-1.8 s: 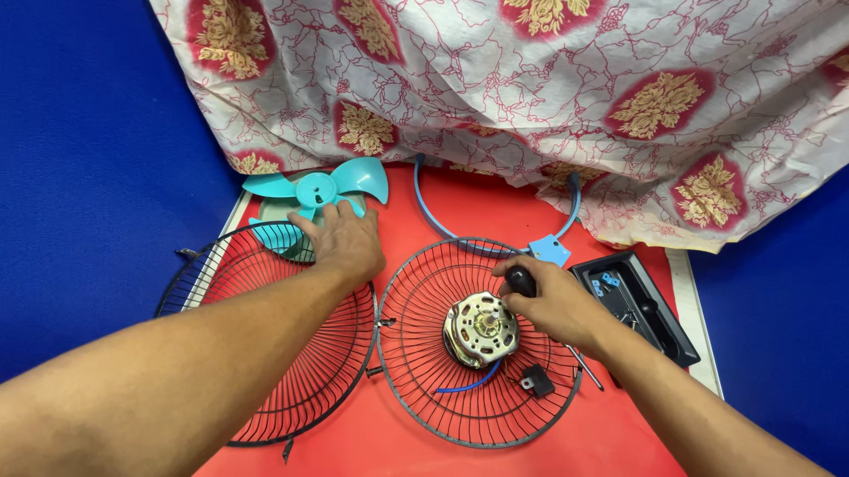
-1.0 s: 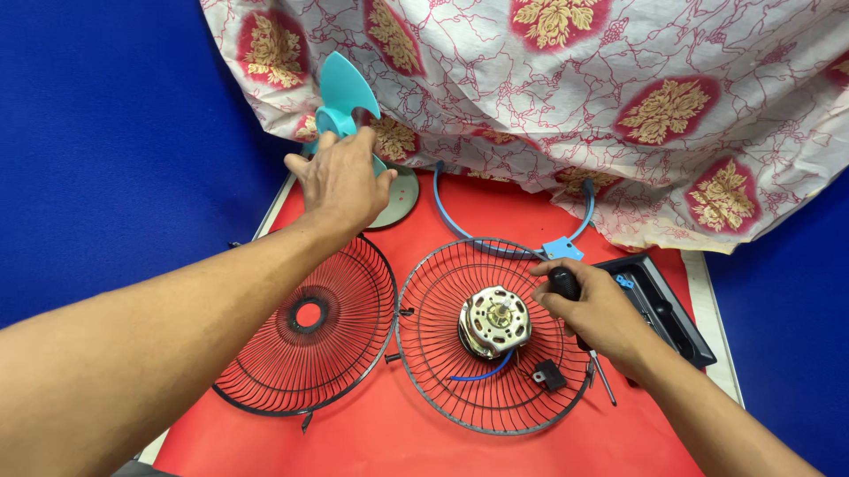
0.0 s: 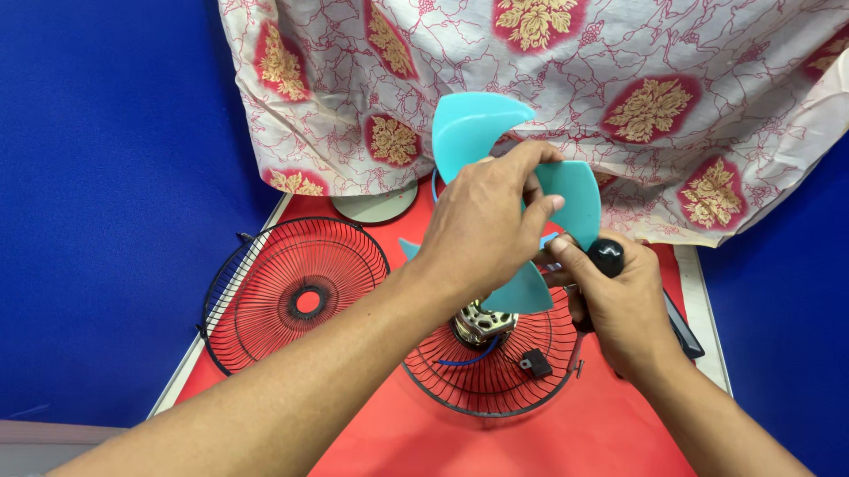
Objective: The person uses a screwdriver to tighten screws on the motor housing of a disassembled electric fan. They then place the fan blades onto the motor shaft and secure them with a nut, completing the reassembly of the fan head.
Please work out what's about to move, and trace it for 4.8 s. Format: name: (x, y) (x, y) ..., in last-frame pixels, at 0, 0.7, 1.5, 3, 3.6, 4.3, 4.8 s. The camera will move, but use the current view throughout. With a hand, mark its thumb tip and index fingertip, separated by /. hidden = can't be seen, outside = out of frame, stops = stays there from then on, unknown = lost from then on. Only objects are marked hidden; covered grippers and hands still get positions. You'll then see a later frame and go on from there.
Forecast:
turquoise fan blade: (501, 199) (498, 281) (497, 282) (493, 282) (491, 284) stops
black-handled screwdriver: (600, 285) (606, 343) (599, 337) (558, 294) (557, 285) (539, 297) (533, 314)
left hand: (558, 192)/(552, 162) (478, 274)/(467, 259) (479, 278)/(480, 270) (477, 276)/(462, 270) (478, 283)/(474, 259) (484, 296)/(474, 269) (486, 304)/(476, 279)
right hand: (556, 243)/(547, 256) (590, 268)/(592, 279) (564, 276)/(558, 279) (536, 300)/(537, 287) (530, 293)/(534, 278) (505, 308)/(504, 273) (510, 327)/(501, 282)

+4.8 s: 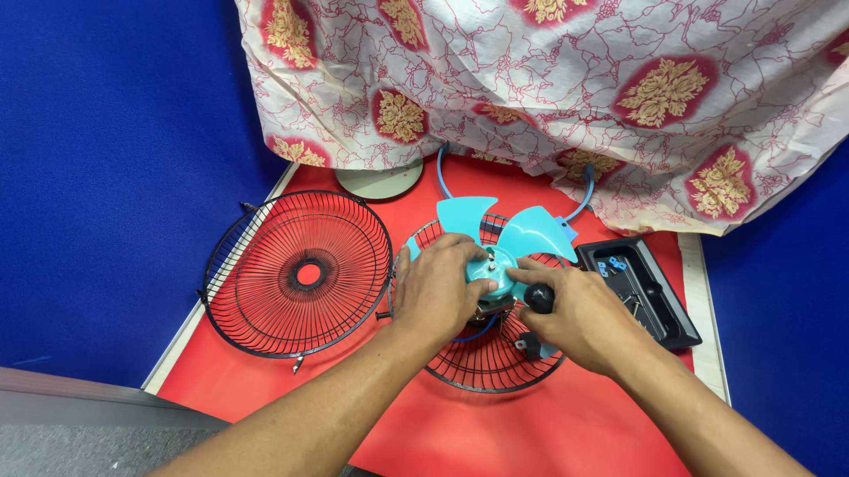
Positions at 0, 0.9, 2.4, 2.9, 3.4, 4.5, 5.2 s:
black-handled screwdriver: (540, 299) (552, 305) (563, 312) (576, 317) (646, 357) (572, 221) (564, 218)
left hand: (491, 288)/(482, 262) (494, 285)/(495, 267) (508, 287)/(495, 271) (513, 297)/(501, 265) (460, 288)/(459, 258) (458, 248)/(449, 222) (479, 283)/(457, 234)
right hand: (515, 312)/(508, 265) (536, 321)/(519, 256) (545, 328)/(530, 275) (553, 327)/(548, 274) (598, 300)/(595, 289) (556, 236)/(563, 201) (542, 227)/(554, 200)

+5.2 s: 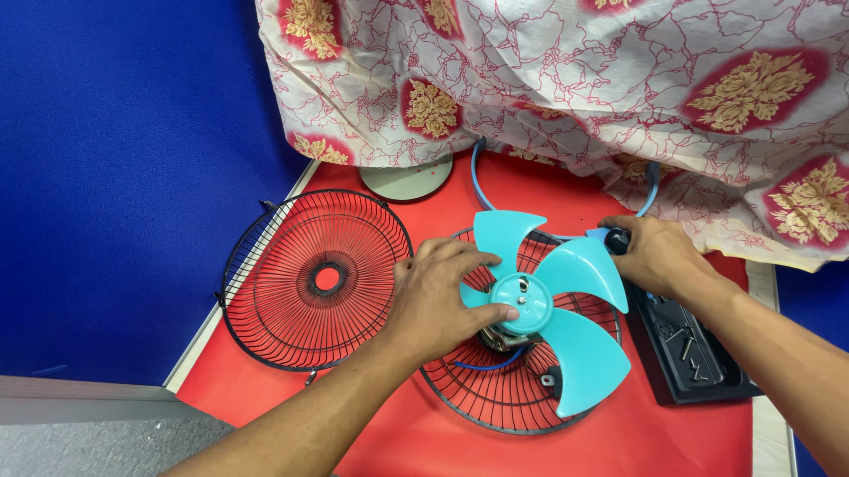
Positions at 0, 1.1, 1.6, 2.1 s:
black-handled screwdriver: (618, 244) (642, 309) (668, 332) (551, 401)
left hand: (514, 326)/(492, 264) (508, 335)/(490, 314) (479, 310)/(460, 288) (453, 337)/(448, 322)
right hand: (591, 253)/(607, 221) (599, 314)/(608, 301) (618, 318)/(633, 310) (530, 429)/(524, 383)

